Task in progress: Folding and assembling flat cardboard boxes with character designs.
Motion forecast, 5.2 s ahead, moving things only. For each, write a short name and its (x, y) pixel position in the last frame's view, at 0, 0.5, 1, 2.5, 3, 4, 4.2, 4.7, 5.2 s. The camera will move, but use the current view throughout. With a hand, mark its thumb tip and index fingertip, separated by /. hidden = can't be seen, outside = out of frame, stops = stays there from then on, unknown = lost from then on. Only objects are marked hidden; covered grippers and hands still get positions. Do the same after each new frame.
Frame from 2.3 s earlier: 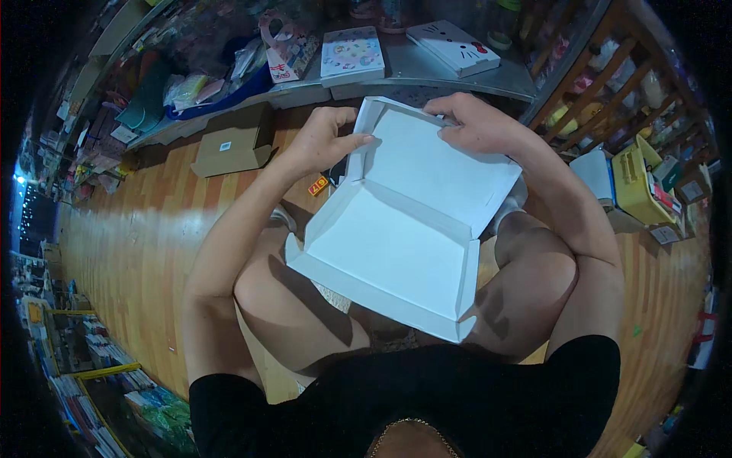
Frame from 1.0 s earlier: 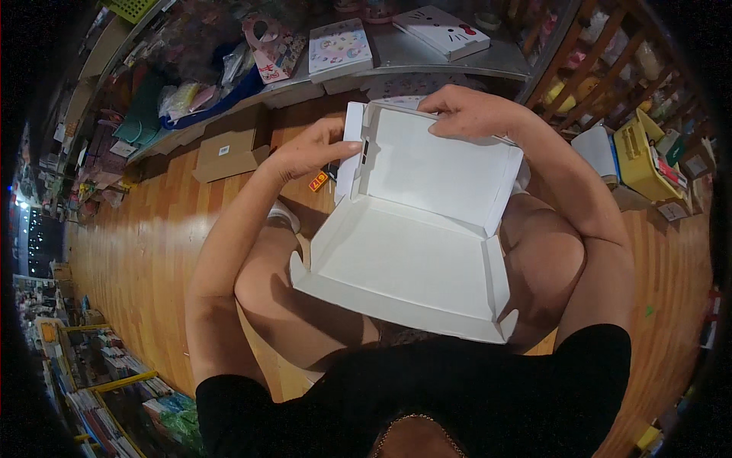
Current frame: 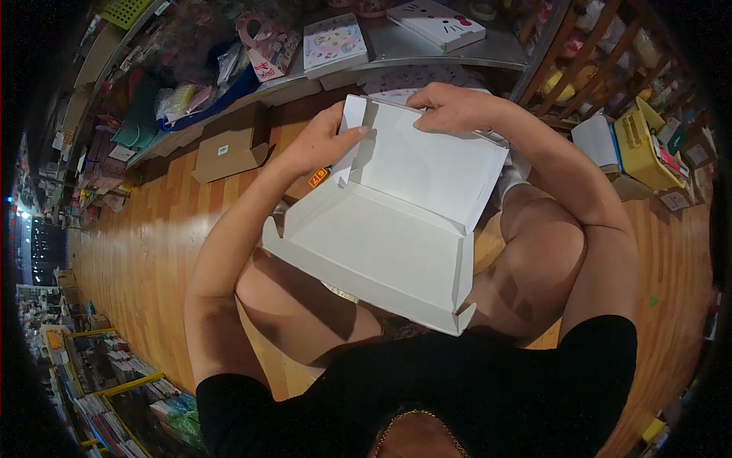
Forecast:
partly folded white cardboard box: (400, 206) (392, 198) (307, 122) (341, 155) (333, 157) (326, 169) (329, 169) (321, 173) (309, 179)
Hello Kitty cardboard box blank: hidden hidden (406, 165) (463, 144) (450, 145) (439, 157) (436, 157) (435, 155) (431, 143)
left hand: (366, 129)/(366, 116) (356, 141)/(352, 111) (247, 141)/(246, 136) (290, 137)/(296, 122) (292, 138)/(296, 124) (271, 147)/(279, 136) (273, 147)/(280, 137) (272, 148)/(278, 136) (267, 152)/(275, 138)
right hand: (422, 126)/(410, 121) (409, 114)/(405, 108) (462, 135)/(477, 143) (492, 146)/(492, 136) (492, 144)/(490, 132) (489, 140)/(487, 129) (486, 140)/(484, 133) (482, 142)/(480, 133) (497, 114)/(490, 108)

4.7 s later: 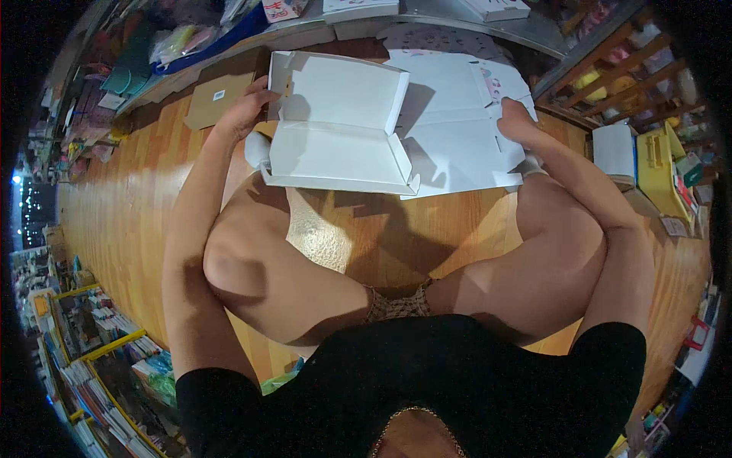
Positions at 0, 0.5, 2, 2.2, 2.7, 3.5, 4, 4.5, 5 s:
partly folded white cardboard box: (337, 126) (313, 134) (296, 157) stops
Hello Kitty cardboard box blank: (455, 124) (457, 112) (459, 121) (449, 124) (413, 133) (386, 69) (369, 4) (374, 12) (396, 28)
left hand: (276, 94)/(285, 81) (270, 98)/(281, 83) (268, 93)/(261, 82) (282, 85)/(275, 70) (331, 96)/(323, 80) (308, 48)/(325, 35) (270, 37)/(314, 22) (315, 41)/(349, 41) (343, 79)/(347, 86)
right hand: (506, 120)/(505, 111) (530, 97)/(523, 88) (530, 99)/(523, 91) (528, 98)/(519, 87) (518, 75)/(500, 67) (472, 81)/(457, 63) (487, 41)/(475, 23) (481, 43)/(467, 21) (524, 19)/(518, 6)

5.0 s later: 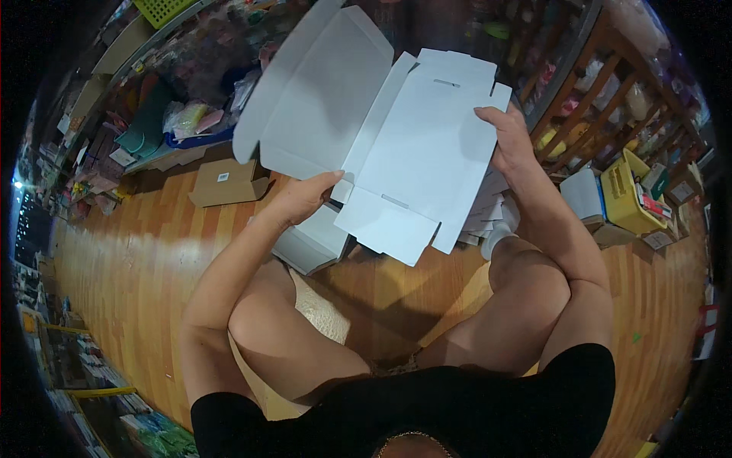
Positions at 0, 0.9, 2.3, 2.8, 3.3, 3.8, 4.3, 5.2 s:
Hello Kitty cardboard box blank: (377, 132) (398, 148) (377, 170) (386, 176) (385, 188) (375, 184) (376, 193) (394, 201)
left hand: (336, 178)/(340, 182) (341, 172)/(351, 129) (320, 179)/(334, 137) (347, 213)/(345, 137) (342, 182)/(347, 158) (321, 168)/(327, 143) (299, 167)/(306, 144) (390, 155)/(389, 144)
right hand: (477, 109)/(474, 95) (474, 114)/(469, 97) (454, 133)/(449, 114) (449, 135)/(446, 118) (453, 162)/(445, 141) (467, 162)/(449, 135) (462, 158)/(456, 138) (466, 144)/(458, 132)

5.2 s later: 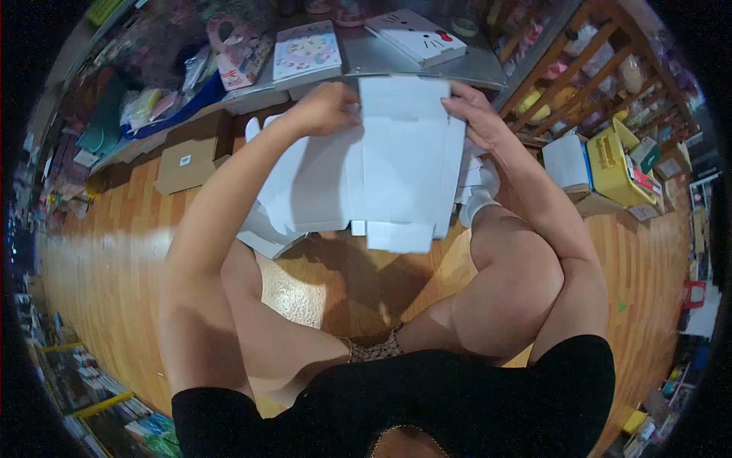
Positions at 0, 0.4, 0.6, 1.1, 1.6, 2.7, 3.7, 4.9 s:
Hello Kitty cardboard box blank: (360, 172) (357, 156) (357, 172) (350, 213) (381, 218) (398, 232) (400, 242) (382, 235)
left hand: (353, 121)/(352, 109) (315, 100)/(314, 87) (270, 100)/(305, 86) (277, 153)/(311, 163) (320, 133)/(350, 141) (361, 173)/(378, 140) (365, 180)/(378, 167) (327, 137)/(348, 151)
right hand: (439, 106)/(431, 92) (446, 101)/(438, 64) (458, 91)/(448, 44) (426, 105)/(405, 55) (432, 116)/(414, 68) (446, 137)/(426, 94) (424, 135)/(403, 116) (395, 115)/(387, 108)

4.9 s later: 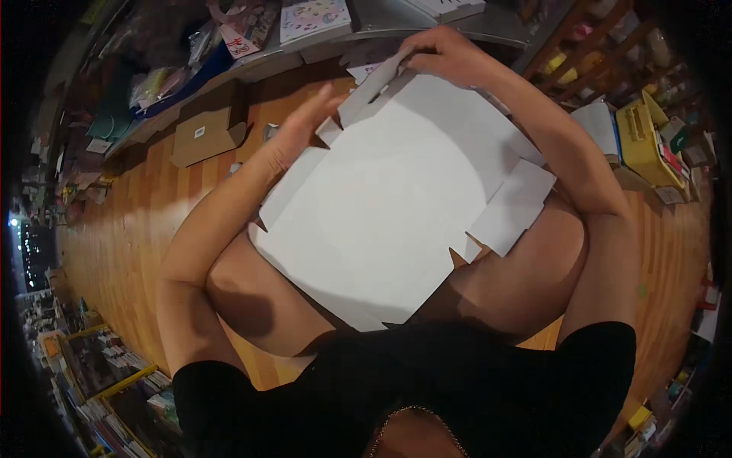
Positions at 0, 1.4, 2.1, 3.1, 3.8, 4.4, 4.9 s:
Hello Kitty cardboard box blank: (400, 195) (358, 178) (339, 155) (341, 110) (381, 145) (376, 138) (367, 125)
left hand: (336, 93)/(362, 107) (256, 71)/(287, 65) (272, 72)/(282, 60) (307, 143)/(298, 56) (362, 137)/(362, 115) (352, 109)/(350, 103) (383, 137)/(404, 103)
right hand: (410, 69)/(401, 63) (396, 39)/(398, 42) (376, 51)/(378, 54) (394, 20)/(398, 24) (442, 122)/(443, 123) (444, 123)/(437, 115) (440, 121)/(432, 111)

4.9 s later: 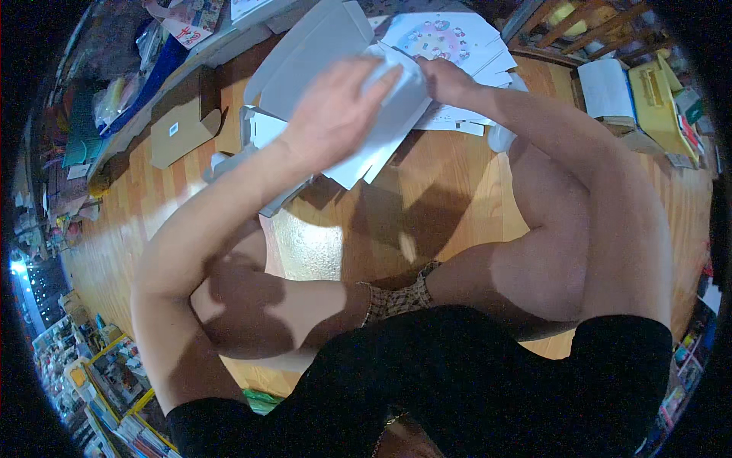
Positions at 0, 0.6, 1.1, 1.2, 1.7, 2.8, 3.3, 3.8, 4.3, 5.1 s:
left hand: (366, 108)/(386, 65) (375, 74)/(374, 49) (385, 78)/(382, 50) (391, 79)/(383, 50) (400, 83)/(383, 51) (401, 89)/(390, 70) (407, 96)/(395, 66) (397, 87)/(393, 63) (406, 69)/(407, 75) (386, 80)/(389, 61)
right hand: (432, 79)/(422, 67) (436, 77)/(426, 67) (438, 77)/(435, 65) (439, 75)/(437, 67) (441, 82)/(438, 72) (435, 79)/(423, 58) (418, 81)/(428, 63) (416, 81)/(425, 65) (415, 84)/(425, 71) (422, 80)/(428, 70)

